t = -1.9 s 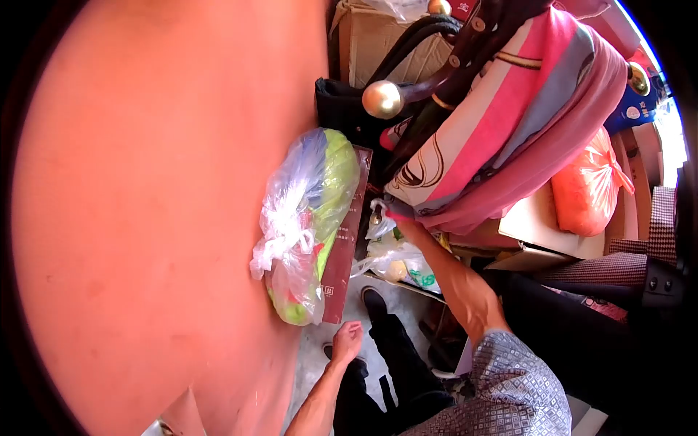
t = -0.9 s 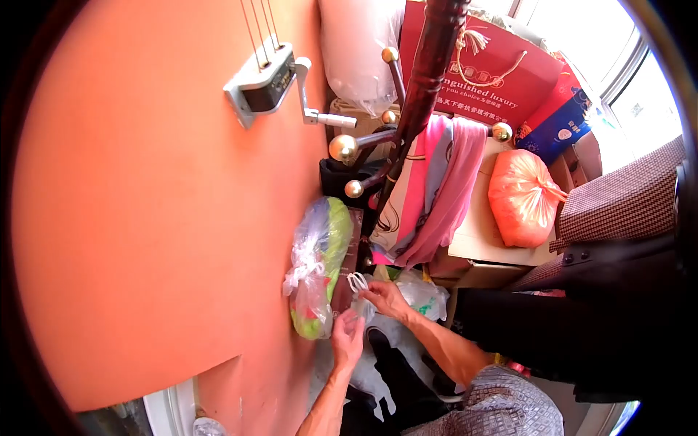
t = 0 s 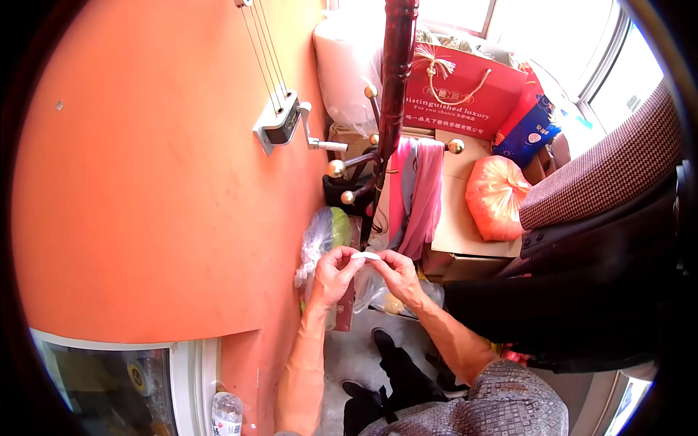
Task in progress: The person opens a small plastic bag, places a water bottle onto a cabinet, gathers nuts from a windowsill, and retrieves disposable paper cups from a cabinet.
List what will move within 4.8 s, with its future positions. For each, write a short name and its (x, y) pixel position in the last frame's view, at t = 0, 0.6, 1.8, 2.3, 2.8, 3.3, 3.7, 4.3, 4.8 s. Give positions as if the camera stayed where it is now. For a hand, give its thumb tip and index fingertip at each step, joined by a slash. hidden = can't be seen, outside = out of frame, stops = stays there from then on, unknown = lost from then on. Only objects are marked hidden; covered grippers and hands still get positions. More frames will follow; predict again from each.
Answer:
small clear plastic bag: (368, 283) (368, 270) (353, 231) (367, 234) (361, 224) (366, 220) (363, 220) stops
left hand: (361, 259)/(360, 256) (351, 232)/(352, 230) (339, 190)/(341, 191) (359, 217)/(357, 207) (363, 221)/(341, 204) (367, 218)/(358, 199) (369, 224)/(345, 201) (355, 391)/(333, 379) outside
right hand: (373, 261)/(368, 259) (368, 243)/(363, 244) (358, 204)/(352, 206) (370, 207)/(366, 209) (361, 214)/(368, 200) (381, 272)/(385, 261) (386, 295)/(388, 284) (366, 330)/(366, 314) outside

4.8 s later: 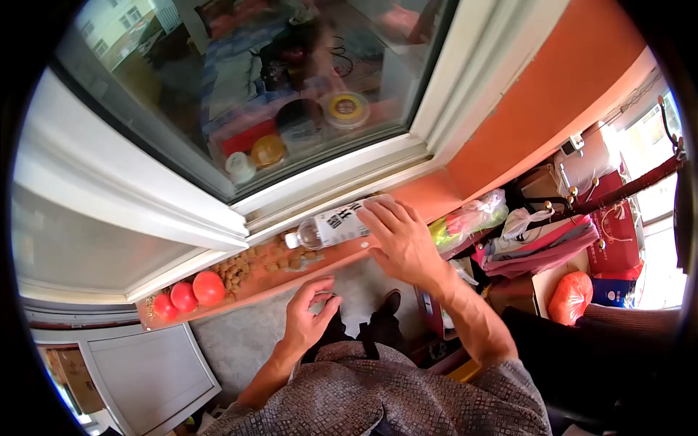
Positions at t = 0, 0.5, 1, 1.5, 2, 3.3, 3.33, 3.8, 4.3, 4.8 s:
clear water bottle with white cap: (340, 225) (336, 225) (385, 197) (292, 339) (198, 395) (97, 341) (96, 338) (88, 298) (72, 257) (62, 293)
left hand: (336, 301)/(331, 284) (301, 325)/(294, 311) (325, 336)/(314, 321) (282, 368)/(274, 344) (190, 408)/(184, 393) (91, 342)/(90, 337) (90, 340)/(89, 334) (86, 302)/(87, 296) (70, 252)/(71, 256) (61, 287)/(60, 297)
right hand: (377, 243)/(369, 208) (357, 236)/(342, 204) (379, 237)/(388, 191) (289, 369)/(279, 333) (200, 420)/(182, 392) (100, 353)/(99, 342) (98, 350)/(98, 340) (86, 308)/(89, 300) (84, 242)/(86, 237) (84, 233)/(85, 230)

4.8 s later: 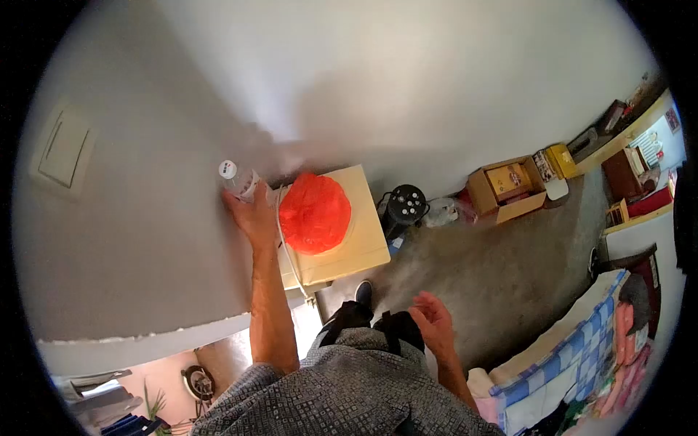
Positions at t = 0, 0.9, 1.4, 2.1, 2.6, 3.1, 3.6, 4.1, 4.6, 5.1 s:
left hand: (260, 184)/(234, 180) (265, 182)/(252, 183) (279, 215)/(258, 208) (316, 291)/(292, 283) (300, 369)/(280, 370) (260, 435)/outside outside outside outside outside
right hand: (413, 312)/(420, 295) (444, 259)/(443, 247) (448, 263)/(447, 255) (445, 276)/(442, 267) (399, 303)/(396, 299) (289, 370)/(290, 369) (226, 401)/(224, 397) (193, 431)/(194, 429) outside outside

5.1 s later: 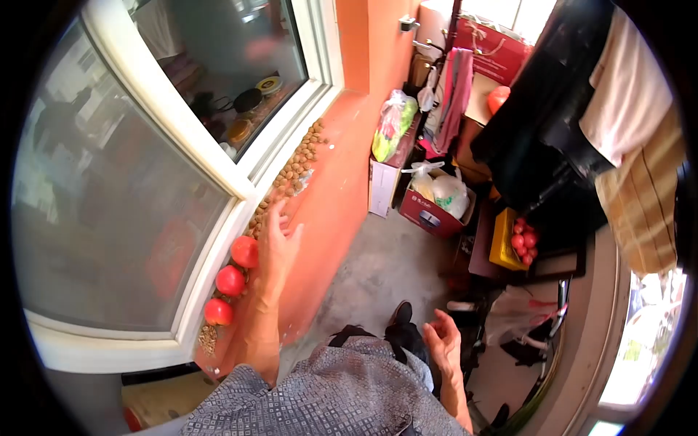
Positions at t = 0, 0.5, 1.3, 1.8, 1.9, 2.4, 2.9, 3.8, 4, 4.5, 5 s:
left hand: (303, 227)/(284, 202) (293, 206)/(275, 187) (301, 181)/(274, 170) (309, 169)/(284, 157) (308, 168)/(284, 156) (313, 167)/(286, 155) (314, 171)/(289, 158) (304, 162)/(288, 144) (305, 162)/(290, 145) (305, 154)/(292, 142) (317, 141)/(307, 128)
right hand: (428, 328)/(437, 314) (393, 219)/(393, 203) (327, 144)/(325, 114) (319, 142)/(315, 126) (319, 144)/(314, 128) (314, 148)/(310, 131) (318, 158)/(310, 131) (308, 155)/(301, 142) (306, 155)/(299, 145) (300, 139)/(298, 142) (309, 131)/(302, 140)

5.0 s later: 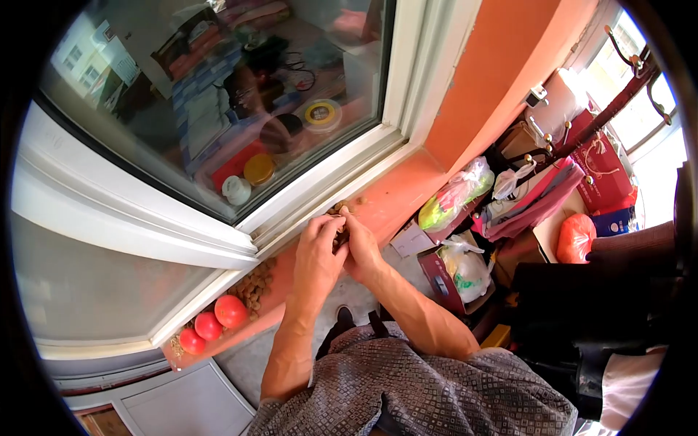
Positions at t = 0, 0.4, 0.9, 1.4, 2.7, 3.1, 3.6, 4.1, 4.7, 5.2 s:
handful of brown nuts: (340, 234) (354, 232) (386, 237) (399, 248) (393, 258) (395, 258) (387, 252) (360, 248) (338, 289) (283, 357)
left hand: (347, 243)/(341, 220) (361, 242)/(359, 219) (343, 226)/(359, 202) (345, 229)/(358, 216) (353, 227)/(348, 222) (352, 222)/(343, 220) (352, 204)/(341, 202) (319, 236)/(335, 237) (324, 295)/(330, 289) (276, 359)/(264, 356)
right hand: (347, 209)/(333, 219) (356, 207)/(340, 214) (391, 217)/(382, 220) (403, 229)/(395, 233) (396, 236)/(388, 241) (396, 236)/(387, 240) (389, 232)/(381, 235) (371, 225)/(361, 225) (333, 263)/(326, 269) (275, 329)/(259, 335)

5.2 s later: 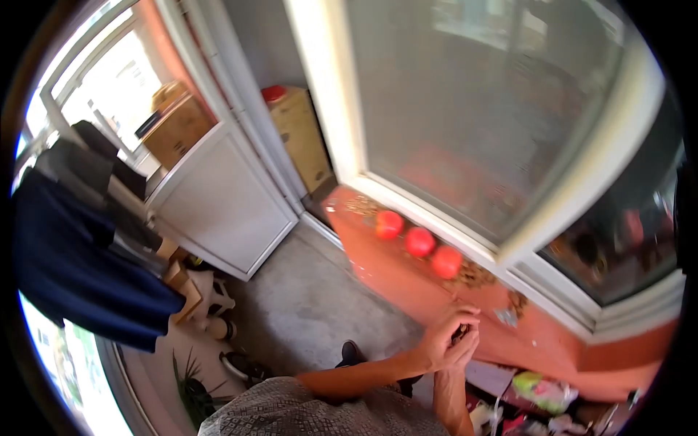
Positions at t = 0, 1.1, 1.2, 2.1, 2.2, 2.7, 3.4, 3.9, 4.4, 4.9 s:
handful of brown nuts: (460, 332) hidden hidden hidden hidden hidden hidden hidden hidden (464, 41)
left hand: (471, 330)/(473, 320) (230, 201)/(240, 192) (227, 188)/(236, 178) (282, 120)/(291, 119) (293, 113)/(303, 111) (359, 69)/(365, 73) (426, 51)/(431, 56) (452, 47)/(456, 51) (466, 42)/(469, 45) (469, 40)/(471, 43)
right hand: (472, 314)/(463, 303) (231, 186)/(232, 183) (226, 180)/(229, 174) (284, 111)/(290, 110) (296, 104)/(302, 104) (353, 63)/(360, 63) (423, 49)/(430, 50) (445, 47)/(451, 50) (465, 43)/(469, 47) (470, 40)/(469, 39)

